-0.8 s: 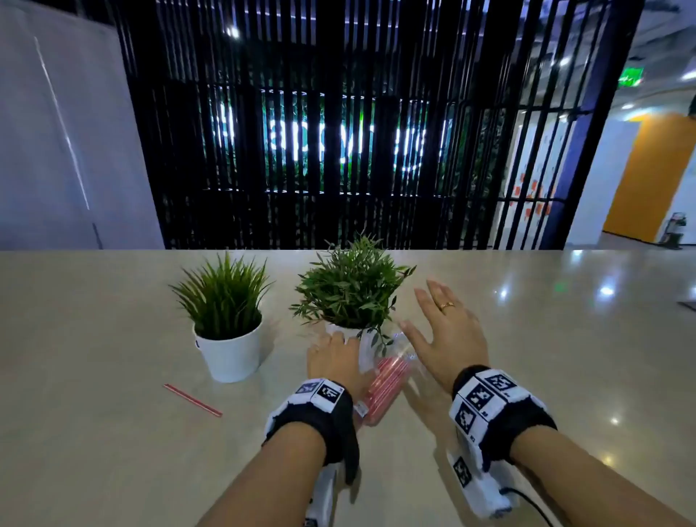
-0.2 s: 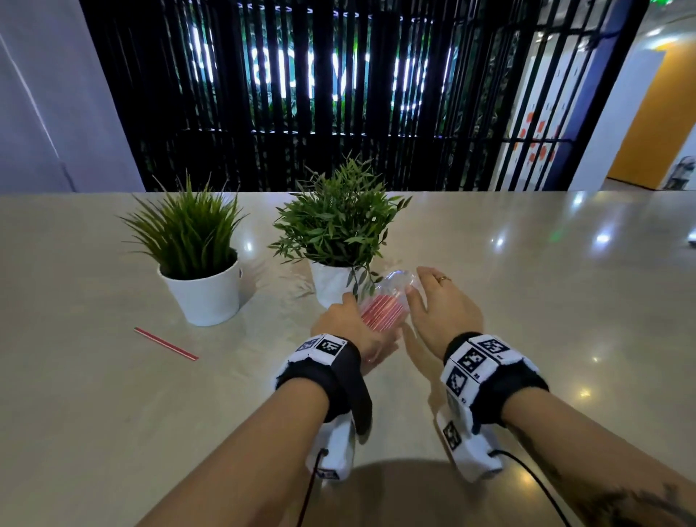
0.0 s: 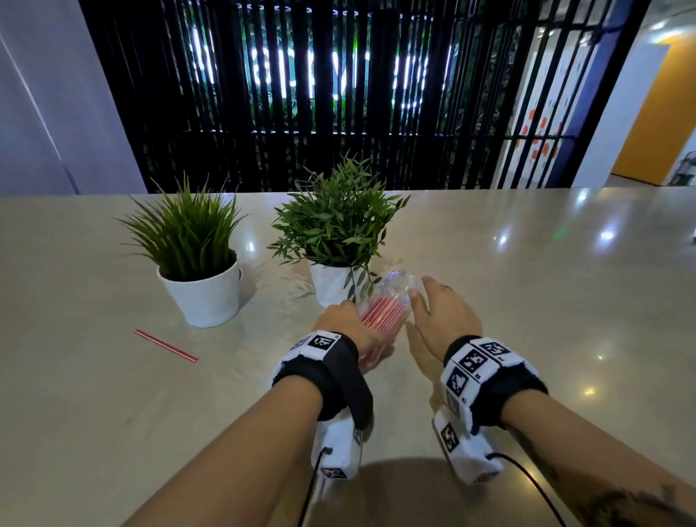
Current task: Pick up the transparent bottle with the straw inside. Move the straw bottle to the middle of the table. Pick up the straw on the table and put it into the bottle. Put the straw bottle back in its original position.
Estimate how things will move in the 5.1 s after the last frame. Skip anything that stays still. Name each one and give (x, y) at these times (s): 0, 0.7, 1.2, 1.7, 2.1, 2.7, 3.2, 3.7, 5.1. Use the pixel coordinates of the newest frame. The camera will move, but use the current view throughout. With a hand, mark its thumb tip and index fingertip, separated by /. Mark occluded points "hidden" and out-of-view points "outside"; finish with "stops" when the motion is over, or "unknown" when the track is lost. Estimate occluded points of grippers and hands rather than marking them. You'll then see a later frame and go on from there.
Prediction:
transparent bottle of red straws: (382, 315) (394, 310) (184, 285) (22, 332) (24, 360) (72, 336) (147, 320) (188, 301) (207, 284)
single red straw: (166, 346) (166, 346) (166, 346) (166, 346) (161, 349) (189, 292) (256, 185) (220, 117) hidden
left hand: (398, 333)/(362, 322) (416, 349)/(376, 307) (216, 315)/(172, 284) (46, 356)/(28, 322) (45, 385)/(33, 346) (92, 365)/(77, 317) (177, 353)/(144, 301) (230, 333)/(183, 281) (243, 319)/(198, 265)
right hand: (414, 289)/(421, 278) (404, 267)/(440, 240) (267, 249)/(264, 276) (182, 345)/(187, 340) (177, 346)/(183, 352) (200, 314)/(191, 297) (246, 213)/(251, 220) (210, 151)/(213, 154) (221, 313)/(240, 256)

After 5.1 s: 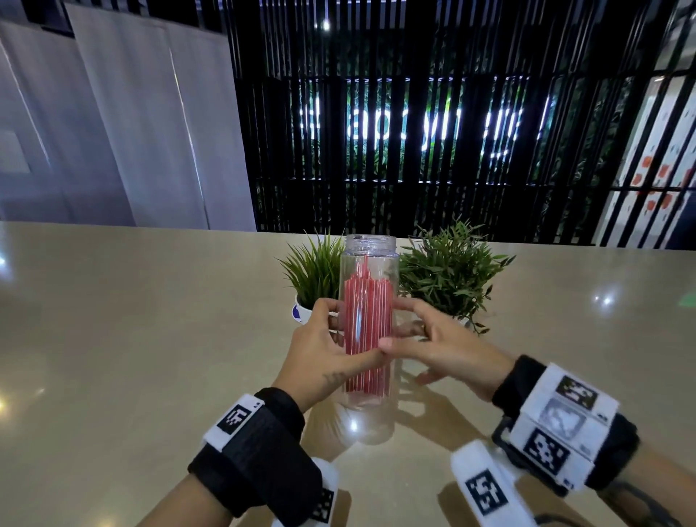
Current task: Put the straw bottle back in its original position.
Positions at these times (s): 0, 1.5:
transparent bottle of red straws: (368, 321) (380, 314)
left hand: (394, 350)/(357, 305) (366, 331)/(364, 301)
right hand: (377, 344)/(382, 300) (383, 342)/(385, 315)

